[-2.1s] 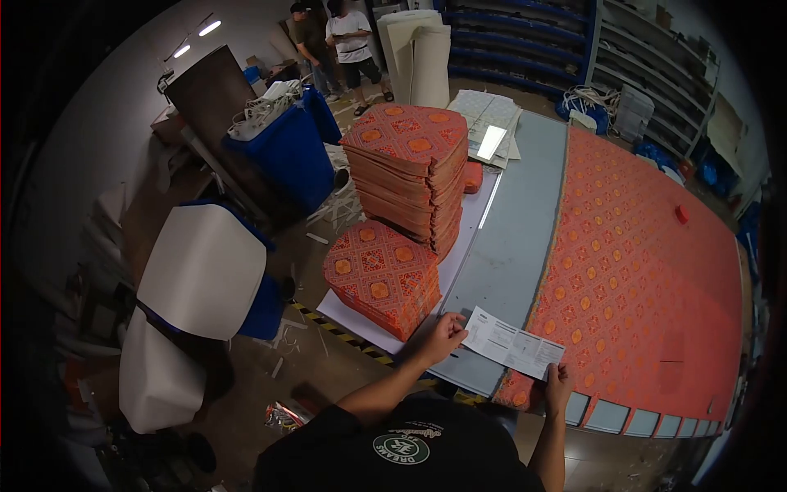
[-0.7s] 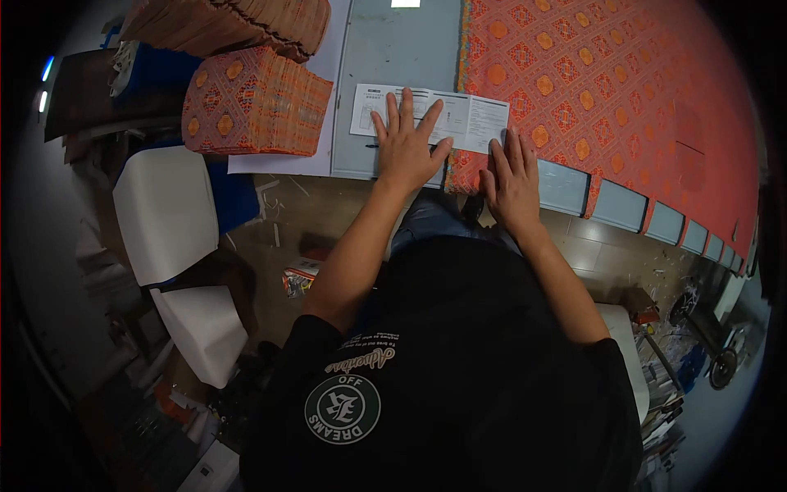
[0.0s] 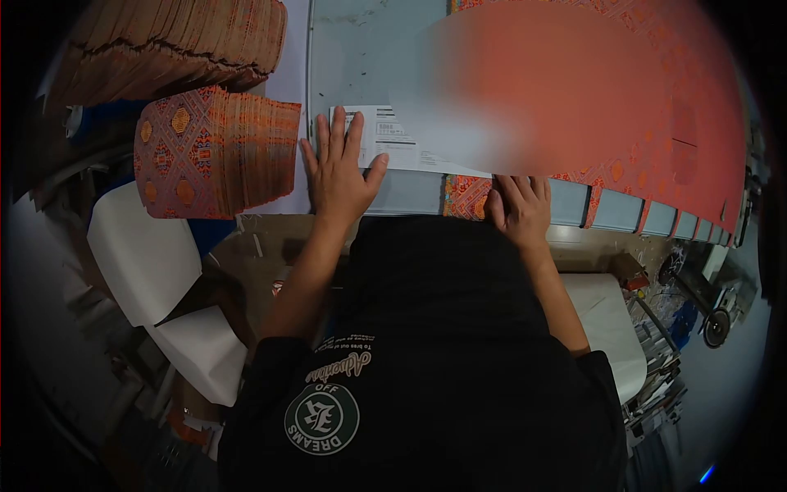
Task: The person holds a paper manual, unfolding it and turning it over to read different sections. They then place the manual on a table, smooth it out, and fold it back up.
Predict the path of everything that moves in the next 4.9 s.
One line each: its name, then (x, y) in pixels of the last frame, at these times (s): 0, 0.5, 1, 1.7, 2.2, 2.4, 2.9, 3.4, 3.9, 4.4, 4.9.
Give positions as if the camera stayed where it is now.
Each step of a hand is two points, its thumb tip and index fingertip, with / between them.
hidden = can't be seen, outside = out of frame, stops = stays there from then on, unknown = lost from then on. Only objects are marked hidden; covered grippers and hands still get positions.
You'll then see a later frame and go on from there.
left hand: (381, 157)/(357, 115) (383, 157)/(358, 115) (382, 157)/(358, 116) (383, 156)/(357, 115) (373, 154)/(354, 115) (366, 152)/(348, 114) unknown

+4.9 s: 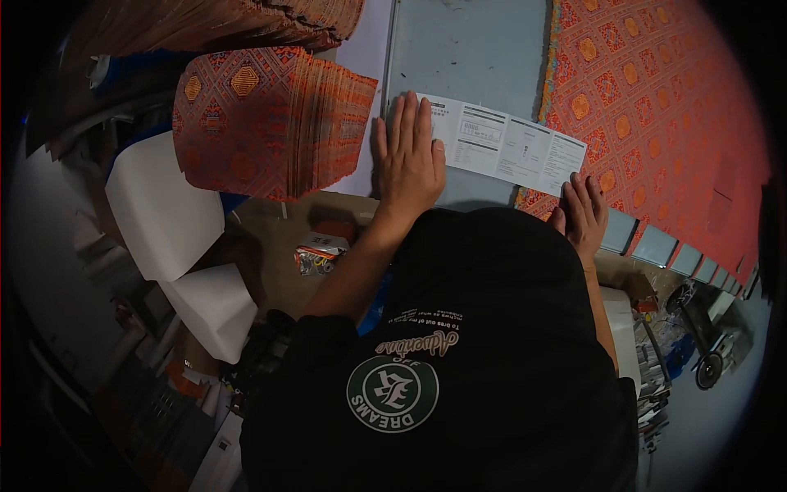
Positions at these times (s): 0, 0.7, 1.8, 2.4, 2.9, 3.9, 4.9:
right hand: (563, 206)/(569, 185) (564, 207)/(569, 184) (563, 217)/(571, 195) (562, 215)/(572, 192) (565, 207)/(571, 185) (560, 215)/(571, 193) (562, 226)/(572, 200)

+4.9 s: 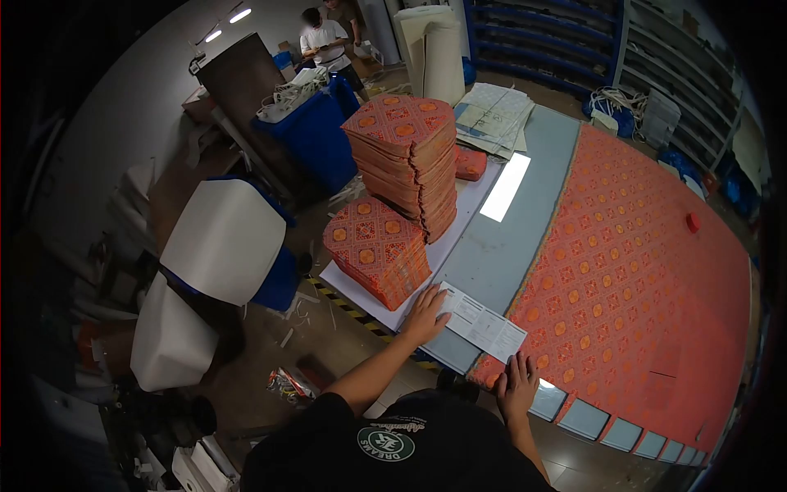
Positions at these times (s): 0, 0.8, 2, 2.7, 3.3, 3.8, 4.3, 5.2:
left hand: (446, 313)/(443, 291) (445, 313)/(441, 291) (452, 340)/(456, 318) (456, 360)/(464, 335) (457, 354)/(463, 334) stops

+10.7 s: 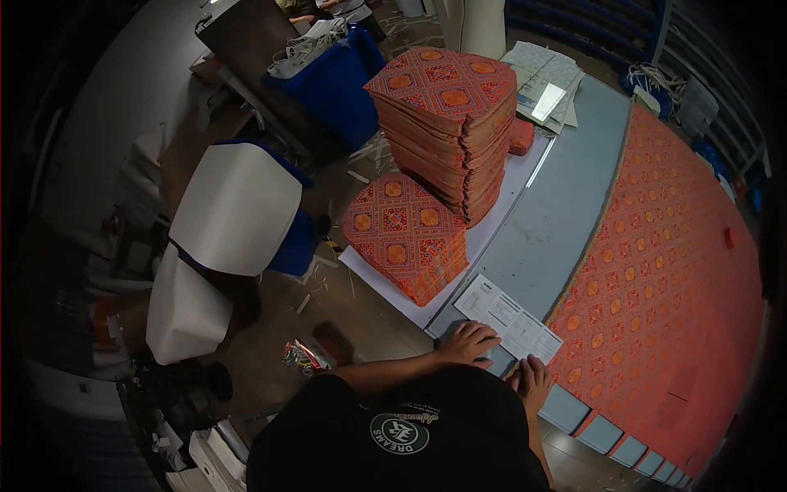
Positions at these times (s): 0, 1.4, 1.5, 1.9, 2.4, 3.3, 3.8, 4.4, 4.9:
white folded paper manual: (508, 320) (508, 290) (494, 277) (498, 306) (502, 320) (496, 323) (495, 314) (493, 314) (492, 326)
left hand: (489, 362)/(499, 339) (501, 305)/(502, 300) (484, 288)/(498, 292) (498, 323)/(518, 336) (501, 346)/(516, 346) (487, 341)/(499, 344) (480, 332)/(492, 335) (495, 363)/(517, 344) (491, 364)/(517, 360)
right hand: (519, 375)/(526, 362) (503, 359)/(510, 338) (512, 358)/(522, 337) (526, 344)/(527, 324) (548, 343)/(547, 331) (550, 351)/(551, 343) (545, 350)/(544, 345) (494, 368)/(525, 330) (508, 370)/(513, 344)

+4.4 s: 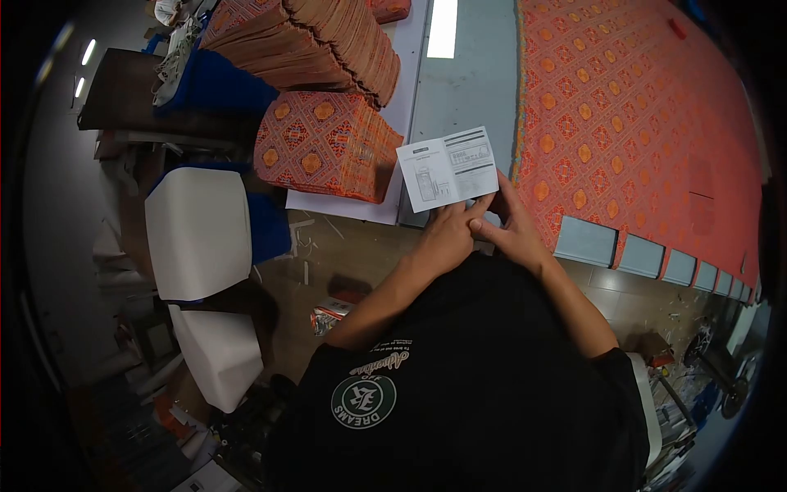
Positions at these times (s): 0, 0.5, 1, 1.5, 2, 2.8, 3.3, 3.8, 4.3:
white folded paper manual: (448, 170) (455, 183) (474, 179) (454, 211) (476, 220) (476, 194) stops
left hand: (476, 219)/(487, 186) (472, 222)/(497, 203) (476, 229)/(489, 223) (440, 197)/(454, 182) (481, 219)/(466, 195) (402, 165)/(404, 169) (390, 156)/(396, 165) (390, 152)/(397, 160) (392, 152)/(397, 158)
right hand: (473, 222)/(487, 166) (494, 219)/(484, 189) (499, 197)/(481, 196) (479, 218)/(466, 223) (475, 248)/(473, 212) (550, 181)/(542, 187) (554, 185)/(548, 189) (556, 186)/(550, 186) unknown

